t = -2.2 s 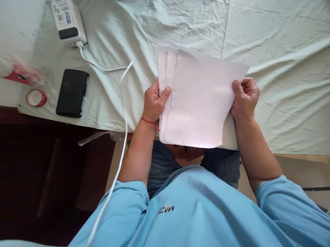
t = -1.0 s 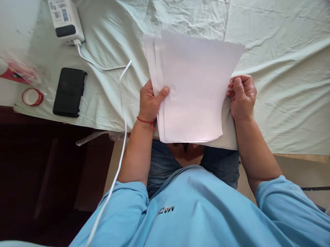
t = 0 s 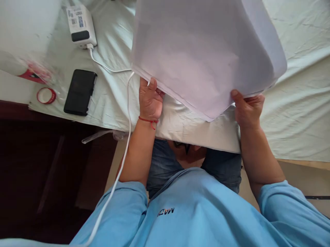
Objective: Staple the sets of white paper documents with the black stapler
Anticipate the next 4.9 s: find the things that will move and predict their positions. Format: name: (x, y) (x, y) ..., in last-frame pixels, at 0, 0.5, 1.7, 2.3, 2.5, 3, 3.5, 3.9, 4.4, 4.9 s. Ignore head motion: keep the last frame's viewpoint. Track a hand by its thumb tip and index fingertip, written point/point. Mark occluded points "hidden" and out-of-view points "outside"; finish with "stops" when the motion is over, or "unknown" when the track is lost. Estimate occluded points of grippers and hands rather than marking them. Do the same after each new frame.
stack of white paper sheets: (204, 51) (215, 59) (214, 71) (232, 93) (237, 103) (238, 105) (234, 104) (233, 103) (256, 97) (219, 90)
left hand: (154, 81)/(160, 72) (167, 91)/(152, 69) (174, 88)/(173, 87) (175, 87)/(174, 87) (175, 87)/(173, 84) (174, 87)/(174, 77) (176, 87)/(181, 81) (176, 92)/(184, 86) (175, 87)/(175, 80) (179, 98)/(180, 101)
right hand: (231, 91)/(232, 92) (255, 84)/(258, 95) (232, 98)/(245, 84) (242, 120)/(248, 119) (244, 125)/(249, 124) (243, 127)/(248, 125) (239, 126)/(245, 125) (237, 125)/(241, 126) (252, 129)/(257, 130) (225, 129)/(229, 125)

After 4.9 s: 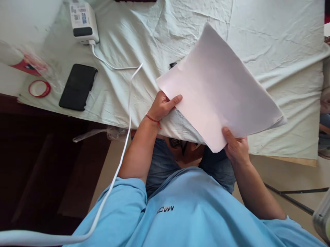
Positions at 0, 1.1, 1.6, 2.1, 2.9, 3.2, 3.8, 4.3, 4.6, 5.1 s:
stack of white paper sheets: (218, 91) (206, 103) (205, 101) (206, 100) (205, 102) (204, 102) (202, 101) (201, 101) (201, 103) (204, 102)
left hand: (182, 96)/(181, 99) (179, 91)/(178, 97) (175, 86)/(173, 92) (177, 88)/(173, 93) (170, 82)/(168, 85) (169, 81)/(167, 84) (174, 84)/(173, 81) (175, 86)/(173, 84) stops
right hand: (223, 127)/(226, 124) (224, 92)/(224, 91) (226, 91)/(226, 89) (227, 90)/(227, 88) (227, 91)/(225, 89) (226, 92)/(225, 90) (230, 88)/(225, 88) (228, 90)/(225, 91) (230, 89)/(228, 93) (234, 90)/(235, 94)

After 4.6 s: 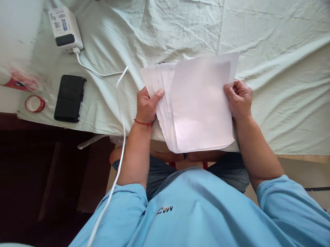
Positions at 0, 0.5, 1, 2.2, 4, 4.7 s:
left hand: (163, 89)/(163, 85) (163, 90)/(163, 85) (164, 90)/(165, 88) (171, 95)/(166, 89) (162, 89)/(162, 90) (160, 89)/(162, 91)
right hand: (225, 85)/(225, 88) (231, 85)/(233, 89) (227, 86)/(229, 92) (228, 83)/(231, 90) unknown

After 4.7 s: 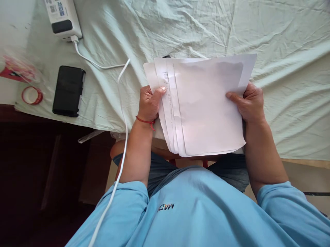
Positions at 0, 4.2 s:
left hand: (165, 86)/(166, 88) (148, 76)/(158, 89)
right hand: (224, 95)/(230, 87) (222, 90)/(223, 85)

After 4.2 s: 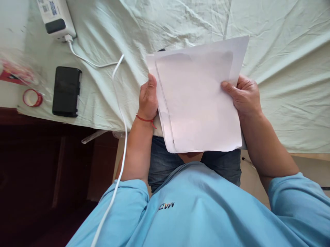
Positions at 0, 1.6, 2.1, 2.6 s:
stack of white paper sheets: (199, 98) (193, 101) (191, 98) (188, 101)
right hand: (220, 82)/(222, 77) (218, 81)/(218, 83) (221, 81)/(227, 75) (205, 162)/(196, 159)

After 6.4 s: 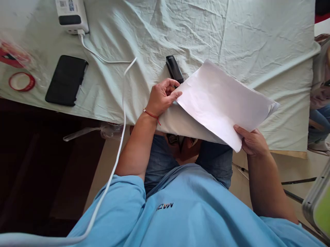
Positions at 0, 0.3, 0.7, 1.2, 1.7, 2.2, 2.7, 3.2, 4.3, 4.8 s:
stack of white paper sheets: (224, 103) (223, 104) (222, 105) (221, 105) (220, 103) (220, 105) (220, 106) (258, 89) (205, 105) (203, 105)
left hand: (185, 91)/(180, 88) (181, 92)/(179, 88) (176, 87)/(174, 81) (175, 86)/(171, 79) (173, 84)/(176, 72) (173, 86)/(181, 74) (176, 90)/(183, 79) (175, 78)/(177, 89) (179, 90)/(179, 90) (180, 93)/(179, 88)
right hand: (233, 125)/(236, 121) (231, 125)/(235, 121) (231, 124)/(234, 124) (228, 124)/(231, 123) (226, 124)/(229, 122) (224, 127)/(227, 126) (222, 128)/(225, 125) (245, 126)/(251, 123) (226, 130)/(230, 125) (220, 99)/(226, 96)

